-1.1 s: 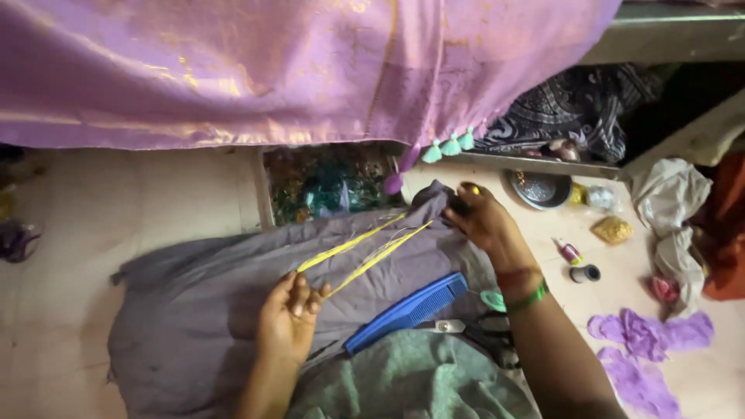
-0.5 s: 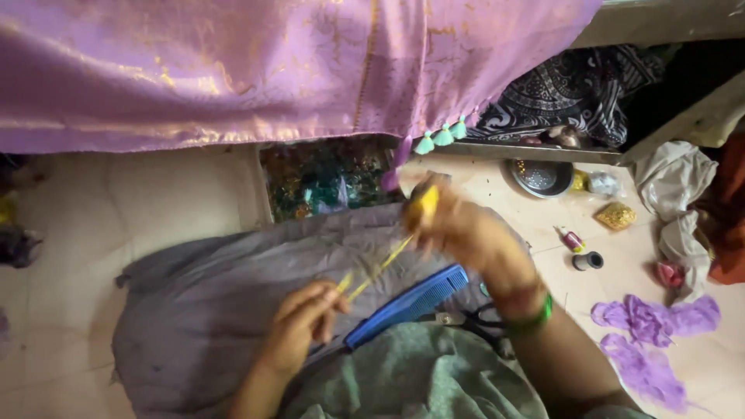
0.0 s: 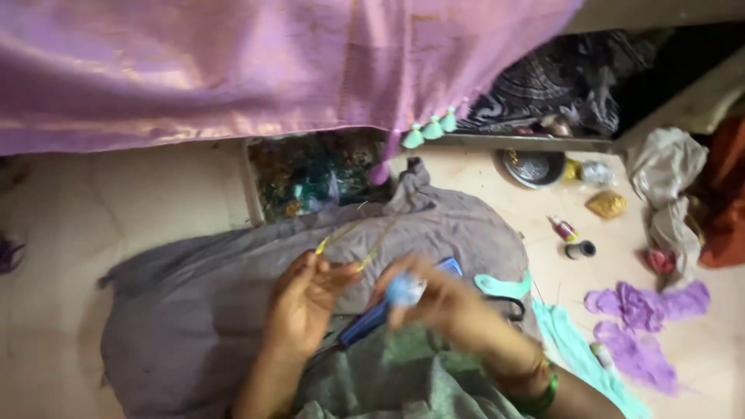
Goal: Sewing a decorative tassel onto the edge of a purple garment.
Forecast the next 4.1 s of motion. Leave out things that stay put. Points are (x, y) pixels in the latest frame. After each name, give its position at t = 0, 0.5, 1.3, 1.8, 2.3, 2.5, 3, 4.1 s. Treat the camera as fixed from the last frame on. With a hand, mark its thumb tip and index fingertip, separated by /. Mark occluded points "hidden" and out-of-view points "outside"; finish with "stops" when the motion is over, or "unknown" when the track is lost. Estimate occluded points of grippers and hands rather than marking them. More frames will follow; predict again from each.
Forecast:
yellow thread strands: (347, 250) (368, 264) (354, 258) (385, 279) (416, 242) (420, 259) (393, 226) (392, 217)
yellow thread spool: (404, 291) (427, 323) (531, 249) (542, 258) stops
black-handled scissors: (501, 307) (501, 307) (501, 307) (501, 307) (501, 307) (501, 307) (500, 334) (492, 297)
left hand: (311, 261)/(325, 265) (383, 335)/(372, 326) (286, 282)/(304, 286) (371, 308)/(386, 313) (422, 293)/(431, 286) (421, 272)/(421, 267) (389, 235)/(390, 240) (387, 227)/(391, 237)
right hand: (397, 307)/(387, 280) (395, 322)/(388, 312) (516, 245)/(540, 238) (369, 242)/(369, 218) (436, 325)/(425, 317) (529, 285)/(513, 281) (531, 374)/(515, 342) (471, 335)/(483, 325)

